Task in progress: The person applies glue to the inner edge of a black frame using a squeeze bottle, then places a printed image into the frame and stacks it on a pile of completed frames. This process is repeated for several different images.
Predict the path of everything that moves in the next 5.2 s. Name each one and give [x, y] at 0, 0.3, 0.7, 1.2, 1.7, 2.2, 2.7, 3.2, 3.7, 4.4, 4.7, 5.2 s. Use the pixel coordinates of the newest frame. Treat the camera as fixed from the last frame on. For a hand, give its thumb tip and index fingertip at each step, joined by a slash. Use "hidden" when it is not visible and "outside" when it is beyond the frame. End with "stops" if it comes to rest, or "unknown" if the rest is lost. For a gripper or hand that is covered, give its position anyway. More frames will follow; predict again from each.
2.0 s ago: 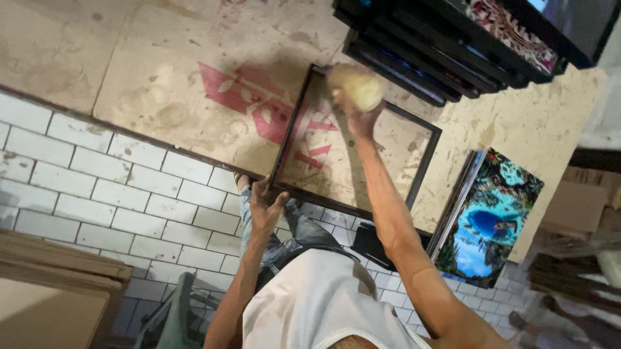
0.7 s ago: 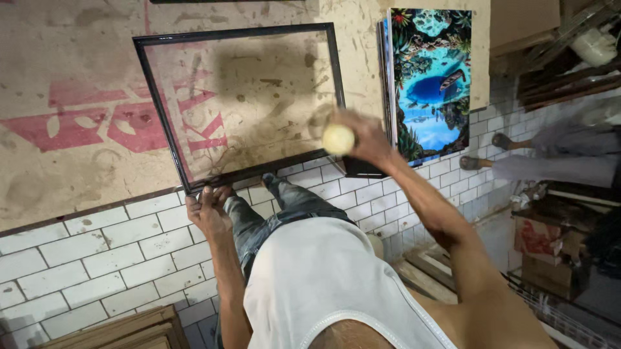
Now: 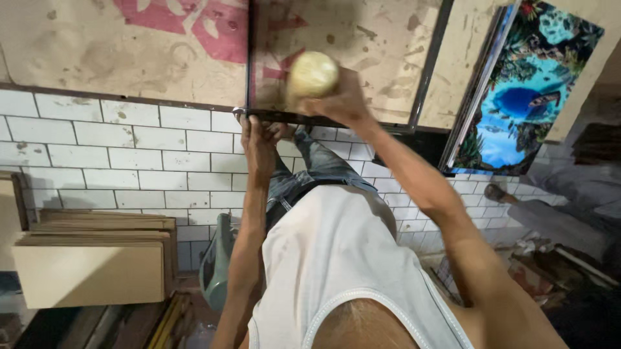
yellow glue squeeze bottle: [310, 80] [261, 70] [412, 113] [423, 65] [450, 49] [486, 27] outside outside stops
black picture frame: [344, 44] [334, 48] [308, 42] [308, 40] [314, 39] [308, 40] [314, 36] [330, 40] stops
blue lagoon print with boat: [526, 92] [526, 92] [526, 92] [526, 92] [526, 92] [526, 92] [526, 92] [526, 92] [501, 103] [495, 99] stops
left hand: [251, 115]/[262, 113] [230, 122]/[266, 109] [258, 124]/[244, 121] [250, 120]/[242, 116] [252, 118]/[245, 114] [248, 117]/[242, 112] [243, 110]/[238, 113] [301, 123]/[296, 117] [422, 167]/[446, 156] [417, 165]/[439, 153] [417, 164]/[439, 153] [415, 163]/[432, 156]
right hand: [301, 104]/[308, 67] [247, 98]/[256, 71] [388, 129]/[403, 110] [404, 79]/[423, 49] unknown

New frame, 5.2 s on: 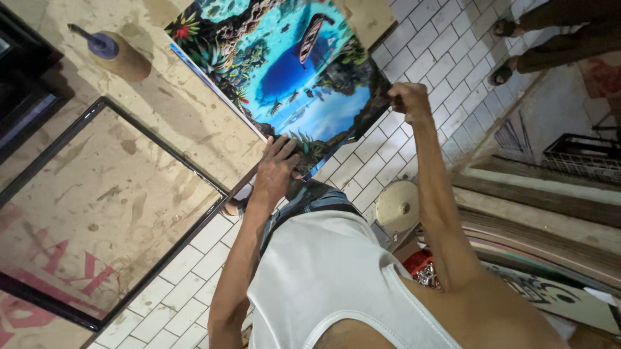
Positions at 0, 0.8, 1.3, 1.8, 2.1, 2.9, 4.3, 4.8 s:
black picture frame: [97, 215] [97, 215] [97, 215] [97, 215] [97, 215] [97, 215] [109, 196] [110, 195]
blue lagoon print with boat: [283, 70] [314, 60] [194, 191] [136, 232] [153, 223] [99, 215] [110, 195] [112, 194]
left hand: [296, 175]/[299, 157] [199, 147]/[154, 121] [120, 252]/[126, 242] [86, 313]/[89, 289] [103, 304]/[111, 298] [65, 281]/[38, 275] [115, 291]/[105, 283] [122, 291]/[106, 283]
right hand: [391, 86]/[392, 91] [417, 61]/[410, 42] [278, 98]/[269, 85] outside [220, 99]/[201, 86] [189, 167]/[195, 128] [243, 170]/[241, 145] [241, 163]/[237, 143]

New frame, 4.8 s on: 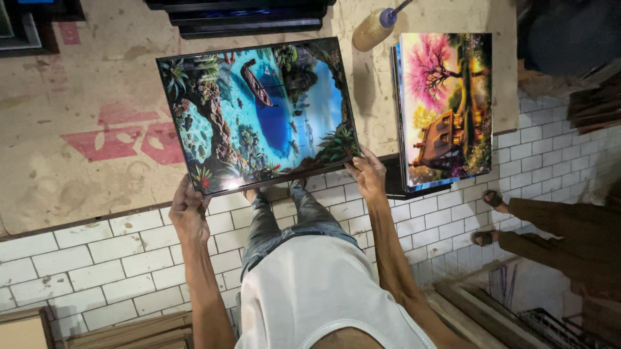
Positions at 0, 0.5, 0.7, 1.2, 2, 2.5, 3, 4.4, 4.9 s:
black picture frame: [260, 114] [260, 116] [262, 114] [264, 121] [263, 123] [273, 139] [270, 146] outside outside
blue lagoon print with boat: [260, 114] [259, 116] [261, 114] [262, 123] [262, 124] [273, 140] [270, 146] outside outside
left hand: [198, 192]/[188, 177] [204, 176]/[182, 162] [208, 172]/[187, 156] [209, 134]/[162, 113] [177, 58]/[166, 42] [181, 74]/[177, 68] [197, 140]/[173, 127] outside outside
right hand: [356, 157]/[357, 142] [349, 148]/[359, 133] [341, 146]/[353, 134] [333, 139]/[354, 121] [345, 157]/[354, 148] [353, 166]/[350, 160] [354, 186]/[350, 176] unknown

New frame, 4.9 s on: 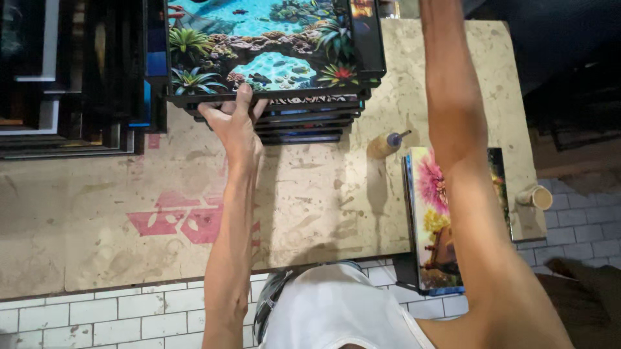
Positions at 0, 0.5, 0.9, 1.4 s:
black picture frame: [262, 24] [266, 47] [290, 89] [290, 89]
blue lagoon print with boat: [262, 24] [266, 45] [287, 84] [287, 84]
left hand: [244, 87]/[219, 87] [244, 76]/[222, 81] [228, 105]/[216, 111] [235, 236]/[230, 236]

